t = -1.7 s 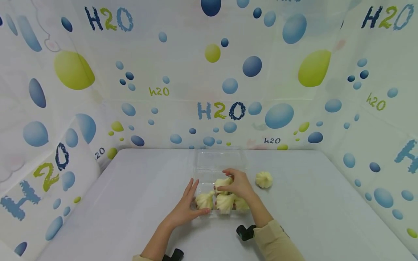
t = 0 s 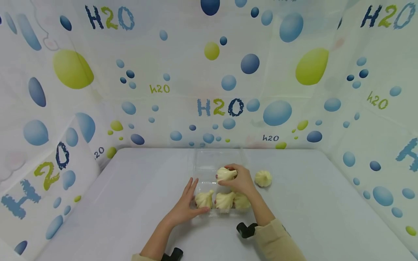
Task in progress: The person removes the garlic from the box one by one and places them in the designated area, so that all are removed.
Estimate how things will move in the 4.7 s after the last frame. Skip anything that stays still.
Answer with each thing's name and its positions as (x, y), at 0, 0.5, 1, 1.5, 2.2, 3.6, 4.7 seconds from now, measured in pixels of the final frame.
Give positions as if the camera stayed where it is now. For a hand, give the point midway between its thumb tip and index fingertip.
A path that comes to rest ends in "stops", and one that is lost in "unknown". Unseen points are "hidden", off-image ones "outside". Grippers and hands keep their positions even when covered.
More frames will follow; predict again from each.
white garlic bulb: (225, 175) (231, 172) (240, 172) (250, 167) (262, 164) (287, 164) (285, 171)
right hand: (216, 175) (221, 172) (230, 171) (242, 166) (254, 162) (279, 160) (279, 170)

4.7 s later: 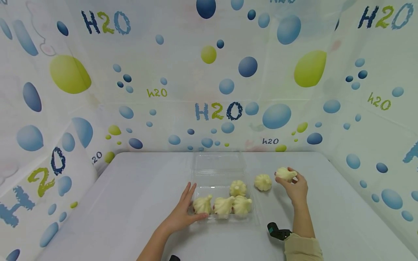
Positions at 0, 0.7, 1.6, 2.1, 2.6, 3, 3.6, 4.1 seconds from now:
white garlic bulb: (285, 175) (283, 180) stops
right hand: (278, 173) (276, 179) (275, 180) (278, 179) (282, 178) (284, 176) (287, 170) (288, 166)

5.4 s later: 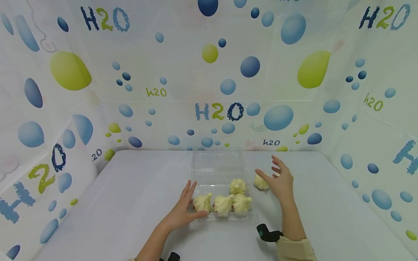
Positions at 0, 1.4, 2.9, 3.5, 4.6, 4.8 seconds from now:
white garlic bulb: (238, 187) (238, 187) (234, 186) (232, 185) (234, 177) (237, 175)
right hand: (259, 163) (233, 173) (225, 183) (224, 186) (224, 177) (226, 175)

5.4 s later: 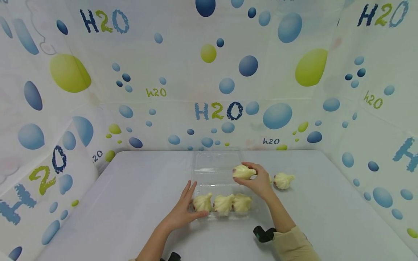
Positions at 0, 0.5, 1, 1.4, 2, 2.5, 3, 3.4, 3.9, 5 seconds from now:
white garlic bulb: (243, 173) (251, 171) (258, 171) (264, 171) (272, 170) (279, 168) (288, 167) (293, 165) (303, 163) (310, 166)
right hand: (233, 171) (241, 169) (248, 169) (254, 169) (262, 168) (270, 166) (279, 164) (284, 162) (294, 160) (302, 161)

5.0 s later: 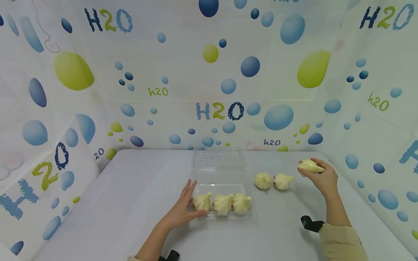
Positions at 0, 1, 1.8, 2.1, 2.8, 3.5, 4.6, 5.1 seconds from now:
white garlic bulb: (310, 167) (302, 178) (298, 180) (297, 181) stops
right hand: (301, 162) (294, 176) (290, 178) (289, 179) (295, 176) (300, 170) (272, 169) (255, 167)

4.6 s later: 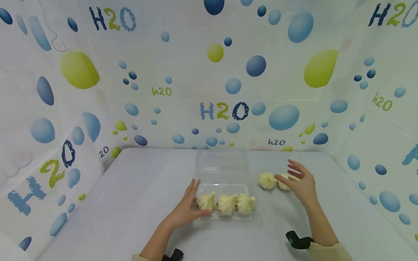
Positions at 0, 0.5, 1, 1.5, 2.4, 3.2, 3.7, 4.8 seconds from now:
right hand: (279, 168) (262, 166) (248, 168) (233, 171) (209, 178) (200, 183) (197, 187) (195, 201)

